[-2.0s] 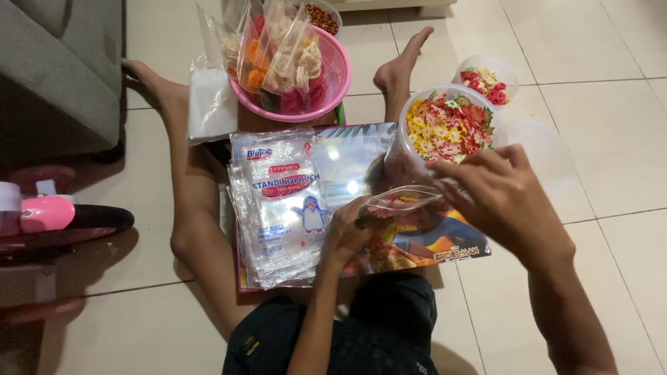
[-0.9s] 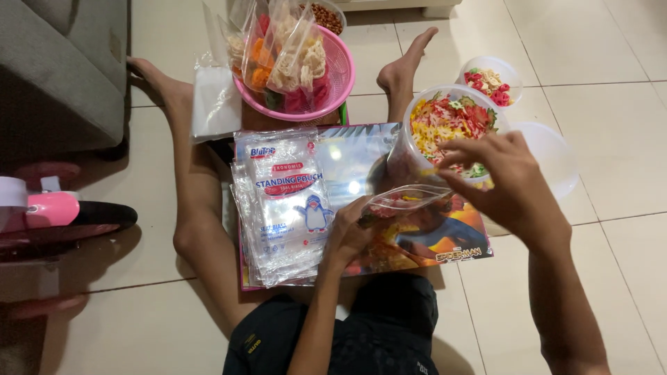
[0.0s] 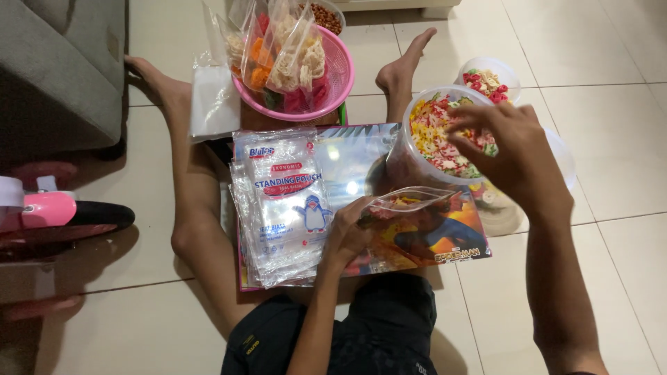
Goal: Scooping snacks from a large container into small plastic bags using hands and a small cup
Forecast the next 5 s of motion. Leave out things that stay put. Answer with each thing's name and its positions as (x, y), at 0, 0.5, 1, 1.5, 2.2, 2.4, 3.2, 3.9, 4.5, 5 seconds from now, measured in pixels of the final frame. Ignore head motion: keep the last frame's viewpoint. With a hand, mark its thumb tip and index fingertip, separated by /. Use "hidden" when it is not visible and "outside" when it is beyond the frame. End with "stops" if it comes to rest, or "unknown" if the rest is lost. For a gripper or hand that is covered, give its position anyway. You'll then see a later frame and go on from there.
right hand: (448, 145)/(456, 122) (430, 134)/(423, 99) (444, 143)/(443, 104) (406, 198)/(402, 172) (439, 140)/(436, 107) (431, 135)/(427, 107) (447, 142)/(446, 133) (414, 194)/(408, 188) (449, 138)/(449, 120) (440, 136)/(432, 120)

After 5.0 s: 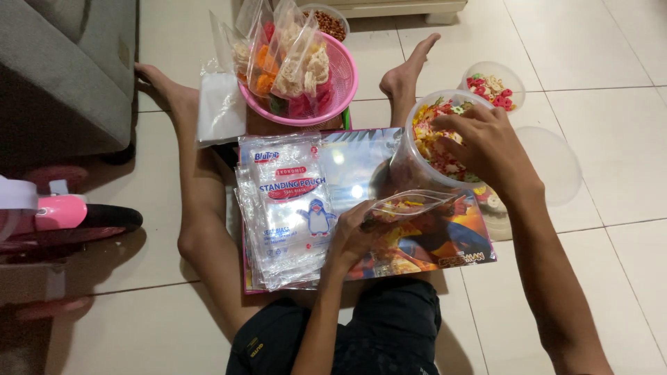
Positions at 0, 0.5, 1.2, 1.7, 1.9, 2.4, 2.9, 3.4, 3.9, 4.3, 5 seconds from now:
left hand: (393, 226)/(387, 203) (385, 225)/(385, 204) (381, 227)/(383, 204) (391, 228)/(387, 205) (391, 228)/(387, 204) (381, 226)/(383, 204) (379, 228)/(383, 204) (394, 229)/(385, 203) (392, 227)/(384, 204) (383, 229)/(383, 203) (391, 229)/(383, 208)
right hand: (442, 141)/(434, 126) (443, 183)/(446, 173) (458, 183)/(447, 171) (438, 157)/(434, 140) (444, 153)/(441, 144) (435, 206)/(434, 195) (455, 183)/(450, 174) (473, 145)/(478, 128) (483, 137)/(486, 130) (425, 203)/(428, 192) (491, 133)/(494, 113)

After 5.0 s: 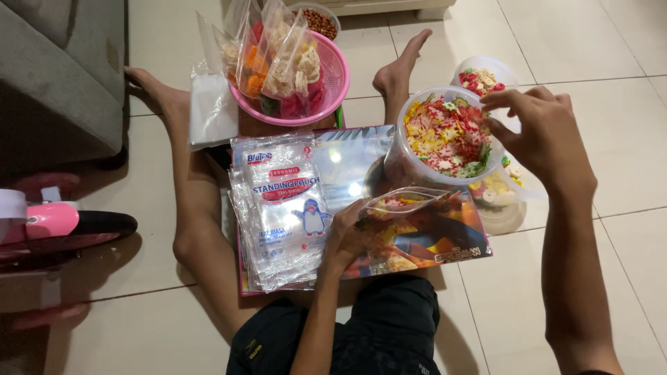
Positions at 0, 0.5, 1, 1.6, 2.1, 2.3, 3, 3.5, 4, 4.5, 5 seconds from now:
right hand: (482, 128)/(484, 108) (473, 133)/(471, 110) (446, 171)/(451, 142) (422, 197)/(417, 174) (470, 134)/(473, 104) (468, 116)/(473, 99) (473, 122)/(475, 111) (401, 204)/(396, 186) (459, 144)/(465, 126) (472, 121)/(472, 102) (472, 123)/(470, 98)

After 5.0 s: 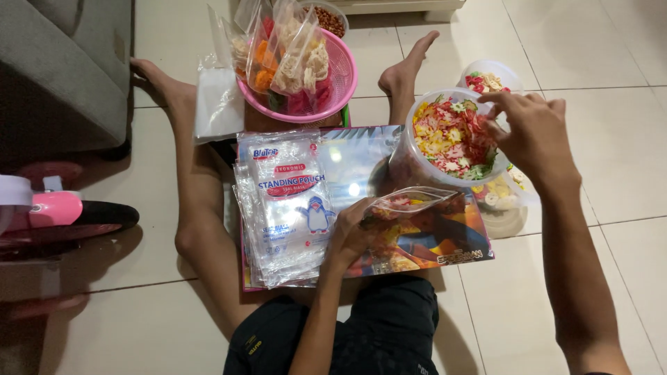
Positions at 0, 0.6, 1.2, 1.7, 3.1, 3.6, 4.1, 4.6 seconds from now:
right hand: (481, 125)/(480, 100) (427, 202)/(420, 177) (486, 142)/(488, 117) (481, 134)/(480, 111) (426, 206)/(417, 183) (420, 209)/(411, 187) (425, 209)/(409, 191) (479, 146)/(480, 119)

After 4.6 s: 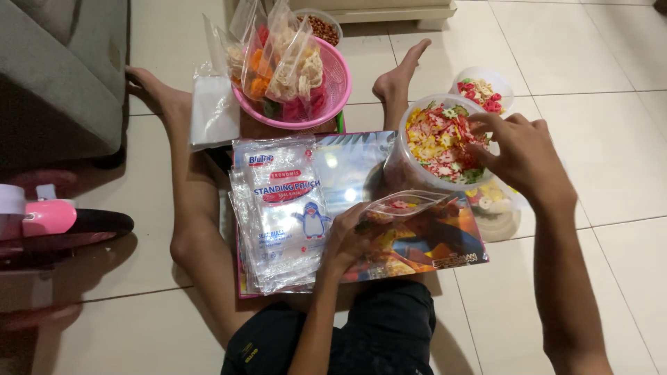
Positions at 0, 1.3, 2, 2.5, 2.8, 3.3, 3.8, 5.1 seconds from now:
clear zip pouch of colorful snacks: (402, 214) (396, 215) (400, 214) (394, 215) (394, 220) (391, 229) (394, 243) (401, 244)
left hand: (390, 241)/(379, 209) (384, 233)/(378, 210) (379, 228)/(380, 203) (379, 199)/(380, 199) (374, 192)/(379, 194) (374, 205)/(376, 201) (374, 220)/(375, 222) (399, 251)/(373, 222)
right hand: (469, 151)/(469, 125) (415, 198)/(412, 185) (423, 220)/(421, 183) (411, 205)/(420, 183) (402, 195)/(404, 188) (393, 204)/(394, 198) (397, 231)/(397, 222) (426, 228)/(426, 229)

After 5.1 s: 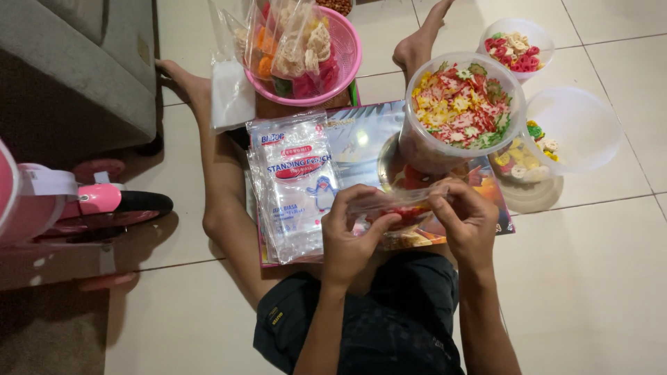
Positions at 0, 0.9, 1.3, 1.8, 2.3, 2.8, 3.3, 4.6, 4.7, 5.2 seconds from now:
clear zip pouch of colorful snacks: (399, 211) (388, 222) (379, 227) (389, 76) outside (326, 38) (316, 57) stops
left hand: (401, 219)/(374, 191) (396, 220)/(366, 196) (366, 211)/(342, 187) (326, 189)/(313, 169) (315, 197)/(312, 186) (278, 205)/(277, 198) (275, 219)/(263, 214) (279, 249)/(271, 242) (275, 249)/(273, 242) (270, 244)/(252, 231)
right hand: (433, 196)/(434, 197) (405, 215)/(406, 216) (413, 207)/(416, 210) (444, 19)/(445, 30) outside outside/(354, 5) (323, 179)/(333, 142) (307, 248)/(308, 242) (307, 249)/(309, 241) (317, 234)/(319, 229)

